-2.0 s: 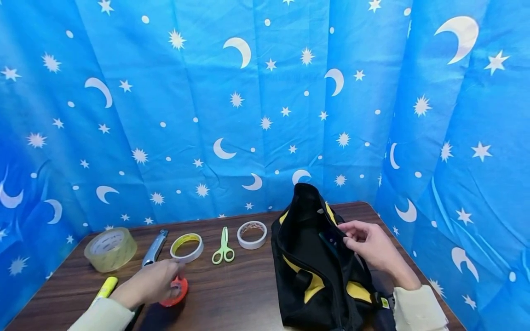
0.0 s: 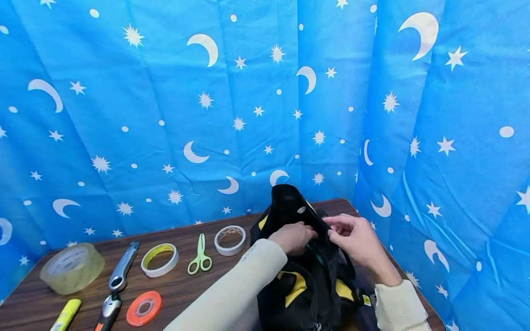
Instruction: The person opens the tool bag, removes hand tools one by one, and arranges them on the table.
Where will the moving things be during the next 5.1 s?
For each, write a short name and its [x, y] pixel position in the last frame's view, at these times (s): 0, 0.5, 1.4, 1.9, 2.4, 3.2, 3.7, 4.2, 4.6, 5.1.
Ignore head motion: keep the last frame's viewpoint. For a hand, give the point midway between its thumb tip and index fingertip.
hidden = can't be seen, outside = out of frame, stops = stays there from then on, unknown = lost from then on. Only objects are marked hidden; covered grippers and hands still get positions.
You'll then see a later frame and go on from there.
blue and white glue stick: hidden [317, 258] [302, 254] [293, 247] [208, 275] [174, 312] [178, 310] stops
left hand: [299, 242] [296, 246] [285, 246] [278, 238] [200, 262] [166, 301] [174, 296] [207, 264] [227, 249] [280, 239]

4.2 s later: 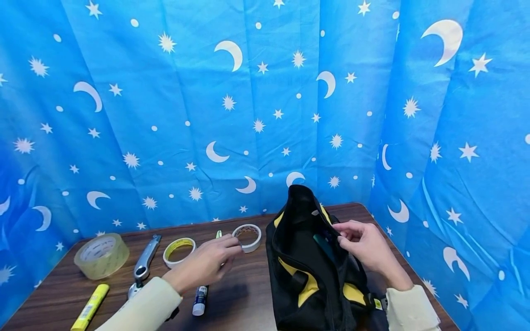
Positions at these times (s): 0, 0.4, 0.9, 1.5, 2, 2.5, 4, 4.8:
teal utility knife: [324, 246] [324, 246] [324, 246] [324, 246] [328, 259] [331, 271] [244, 249] [229, 294]
left hand: [226, 257] [246, 244] [297, 237] [315, 251] [317, 254] [315, 255] [231, 251] [221, 288]

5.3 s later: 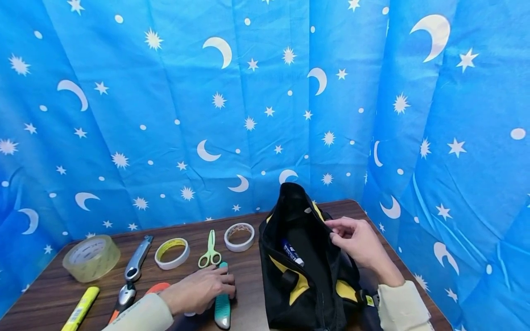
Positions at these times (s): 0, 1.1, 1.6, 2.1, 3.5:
teal utility knife: [223, 296] [224, 272] stops
blue and white glue stick: [292, 253] [292, 253] [292, 253] hidden [247, 276]
left hand: [216, 294] [290, 242] [285, 249] [292, 251] [240, 283]

